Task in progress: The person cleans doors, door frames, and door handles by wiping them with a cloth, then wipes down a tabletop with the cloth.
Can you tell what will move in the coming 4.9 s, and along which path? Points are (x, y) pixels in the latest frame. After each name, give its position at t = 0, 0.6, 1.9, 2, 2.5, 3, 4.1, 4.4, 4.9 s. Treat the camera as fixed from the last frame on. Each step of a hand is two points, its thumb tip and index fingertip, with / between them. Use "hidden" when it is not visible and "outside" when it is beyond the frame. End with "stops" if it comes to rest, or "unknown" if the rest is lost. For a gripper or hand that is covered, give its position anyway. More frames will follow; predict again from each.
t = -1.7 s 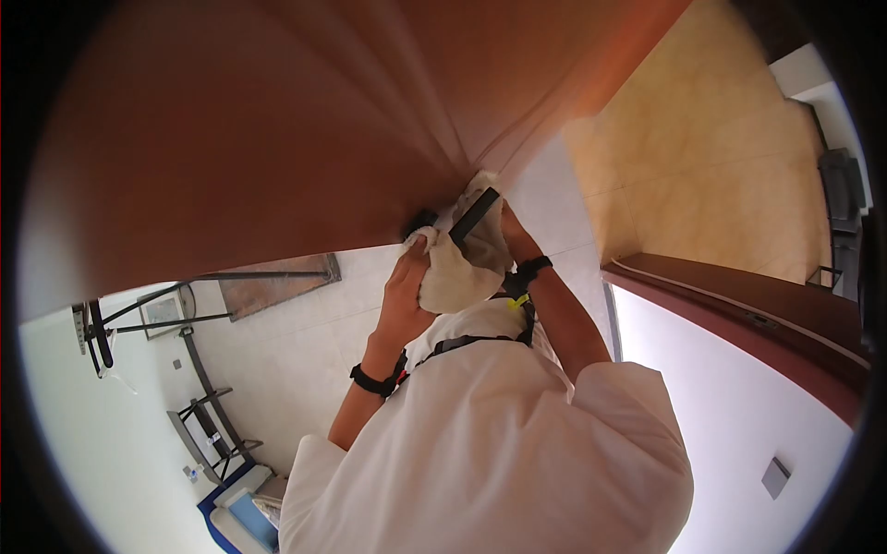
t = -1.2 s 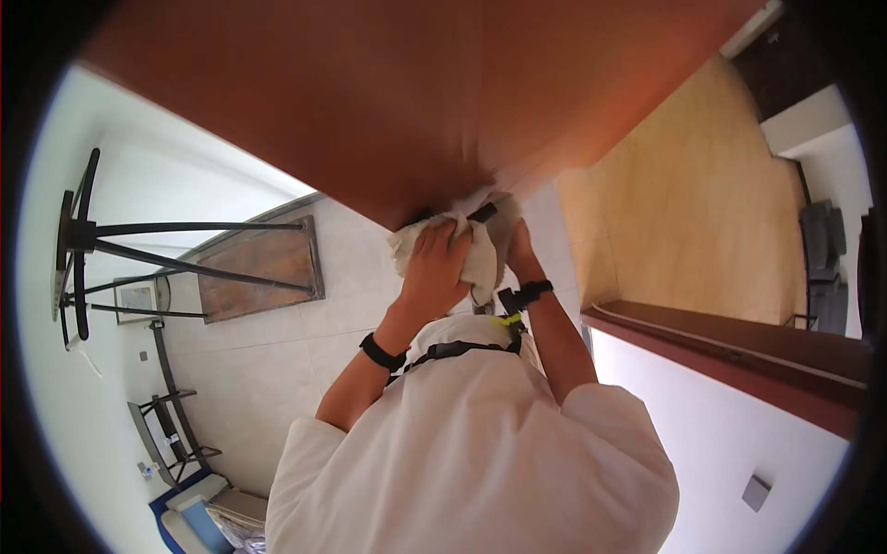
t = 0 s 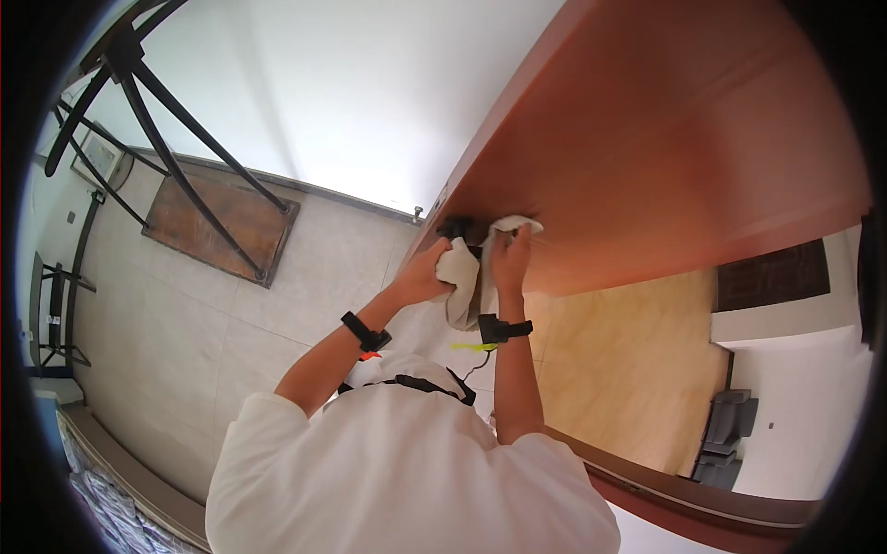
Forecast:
off-white cleaning cloth: (468, 271) (459, 222) (490, 176) (497, 169) (503, 161) (522, 174) (557, 134) (533, 157) (506, 152)
left hand: (454, 285)/(453, 255) (449, 216)/(446, 200) (475, 166)/(494, 147) (478, 164)/(494, 147) (486, 149)/(499, 129) (519, 168)/(530, 144) (542, 91)/(534, 60) (517, 132)/(514, 106) (526, 138)/(525, 116)
right hand: (500, 230)/(509, 225) (491, 197)/(487, 191) (518, 172)/(518, 166) (526, 157)/(526, 150) (529, 158)/(528, 152) (543, 173)/(546, 164) (604, 186)/(602, 180) (532, 162)/(531, 151) (519, 165)/(505, 157)

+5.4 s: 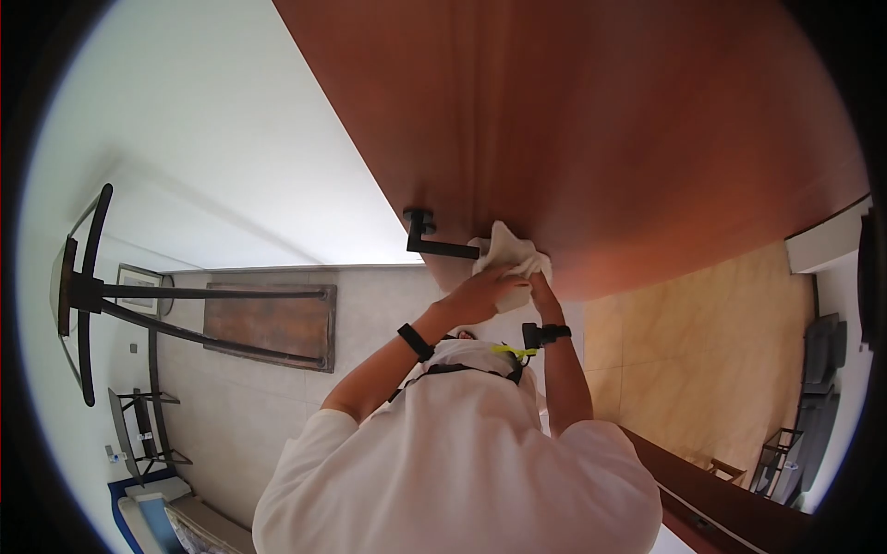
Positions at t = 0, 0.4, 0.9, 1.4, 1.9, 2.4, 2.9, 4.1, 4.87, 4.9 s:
off-white cleaning cloth: (509, 262) (508, 256) (472, 252) (462, 264) (477, 265) (513, 259) (523, 254) (558, 261) (508, 247) (507, 246)
left hand: (492, 303)/(525, 281) (435, 277)/(446, 255) (395, 243)/(410, 232) (426, 291)/(428, 256) (458, 314)/(477, 275) (487, 301)/(490, 271) (506, 265)/(506, 250) (547, 277)/(535, 243) (504, 270)/(494, 235) (500, 269)/(491, 234)
right hand: (521, 264)/(516, 251) (488, 269)/(482, 242) (485, 271)/(479, 241) (472, 272)/(477, 240) (519, 241)/(520, 228) (558, 246)/(540, 233) (554, 238)/(542, 230) (590, 253)/(586, 255) (529, 257)/(530, 217) (531, 251)/(534, 207)

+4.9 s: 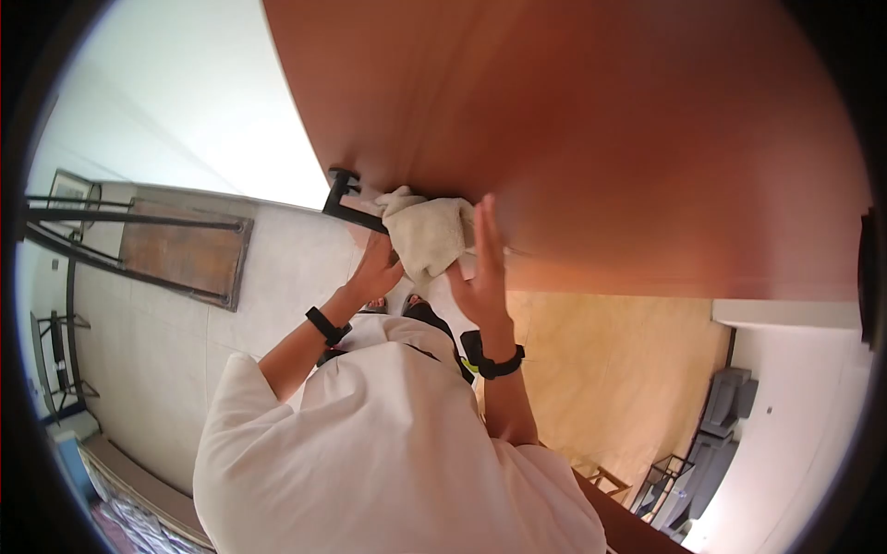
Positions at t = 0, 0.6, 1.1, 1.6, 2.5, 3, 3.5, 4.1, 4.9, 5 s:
off-white cleaning cloth: (427, 235) (409, 241) (398, 254) (391, 257) (408, 264) (399, 249) (437, 262) (490, 284) (557, 291) (555, 295)
left hand: (415, 254)/(415, 215) (402, 258)/(417, 242) (395, 231)/(407, 243) (390, 226)/(397, 248) (407, 254)/(403, 235) (394, 249)/(387, 214) (433, 264)/(427, 226) (485, 270)/(481, 253) (548, 276)/(543, 271) (556, 273)/(550, 274)
right hand: (451, 250)/(467, 206) (413, 254)/(424, 204) (405, 216)/(409, 205) (411, 225)/(403, 200) (420, 228)/(415, 204) (413, 230)/(411, 207) (458, 246)/(456, 227) (512, 257)/(516, 253) (565, 295)/(569, 279) (561, 301)/(547, 288)

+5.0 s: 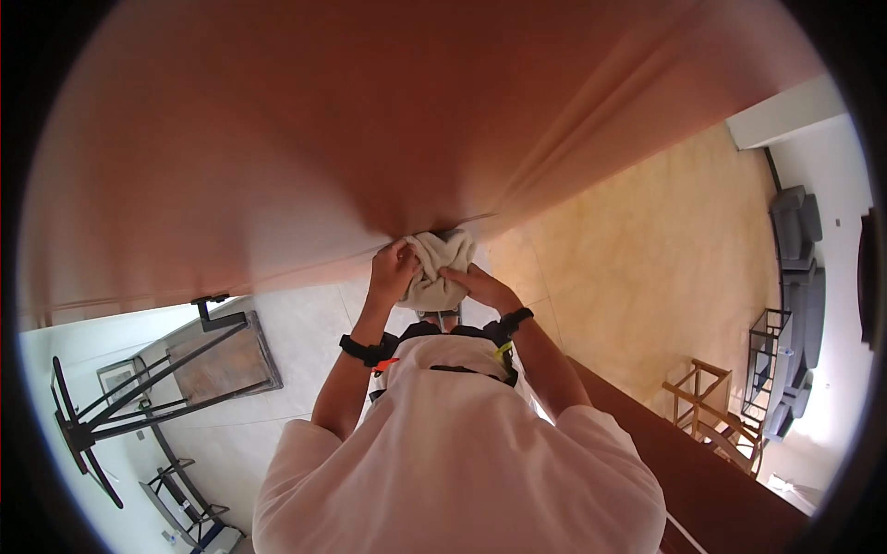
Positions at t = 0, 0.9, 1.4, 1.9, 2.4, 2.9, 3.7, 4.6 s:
off-white cleaning cloth: (437, 267) (452, 259) (459, 242) (467, 242) (472, 247) (493, 215) (588, 193) (622, 157)
left hand: (414, 249)/(416, 250) (436, 256)/(444, 233) (429, 269)/(432, 225) (425, 271)/(425, 230) (441, 266)/(441, 230) (450, 246)/(448, 201) (552, 204)/(539, 183) (615, 179)/(600, 151)
right hand: (444, 271)/(435, 260) (464, 230)/(467, 229) (486, 218)/(487, 210) (490, 227)/(496, 218) (490, 237)/(496, 222) (497, 212)/(504, 192) (591, 230)/(595, 196) (645, 174)/(645, 146)

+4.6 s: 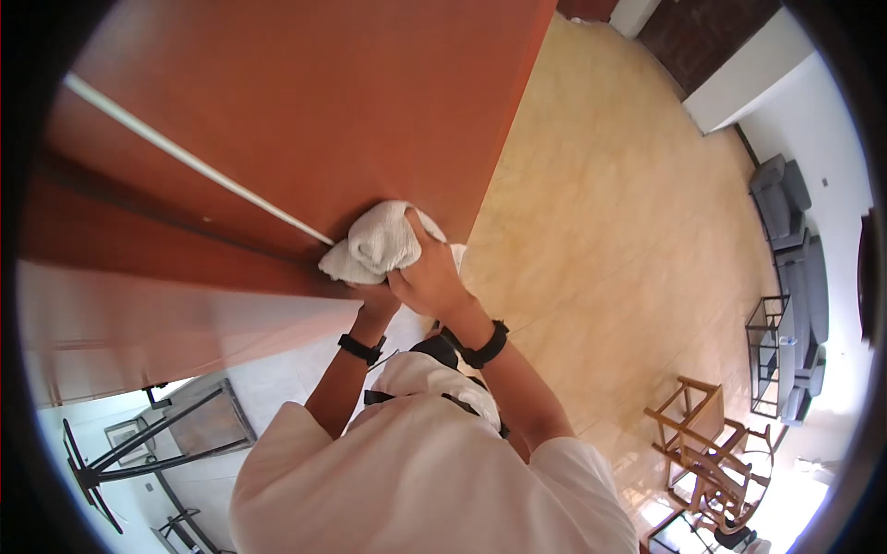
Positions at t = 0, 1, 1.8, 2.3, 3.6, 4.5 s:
off-white cleaning cloth: (384, 245) (496, 169) (475, 117) (413, 4) outside outside
left hand: (405, 263)/(383, 236) (520, 228)/(519, 190) (508, 144)/(479, 132) (446, 25)/(421, 19) (349, 1)/(341, 1) outside
right hand: (394, 267)/(381, 234) (531, 163)/(525, 137) (514, 126)/(484, 106) (430, 2)/outside outside outside

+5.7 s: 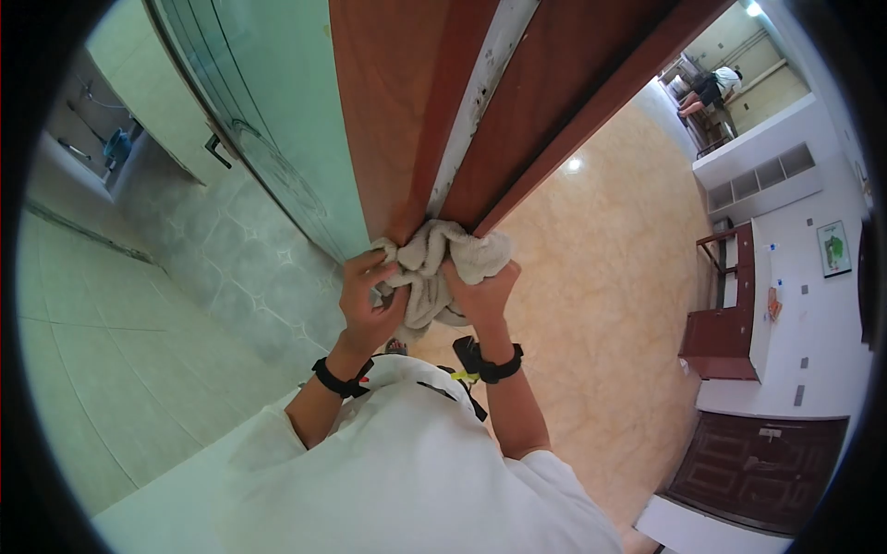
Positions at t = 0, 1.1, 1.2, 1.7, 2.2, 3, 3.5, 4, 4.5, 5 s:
off-white cleaning cloth: (434, 270) (487, 304) (531, 301) (659, 333) (724, 347) (751, 327) (757, 344) (764, 351) (754, 343) (753, 332)
left hand: (401, 280)/(392, 264) (468, 301)/(465, 290) (509, 297)/(506, 289) (707, 299)/(703, 301) (718, 331)/(713, 333) (752, 297)/(746, 299) (759, 332)/(758, 333) (764, 339)/(767, 344) (753, 333)/(757, 334) (753, 320)/(754, 324)
right hand: (447, 258)/(461, 243) (490, 292)/(493, 283) (541, 306)/(544, 288) (647, 348)/(642, 346) (734, 367)/(726, 363) (749, 350)/(752, 352) (757, 364)/(762, 366) (763, 356)/(765, 361) (752, 346)/(754, 355) (750, 332)/(751, 341)

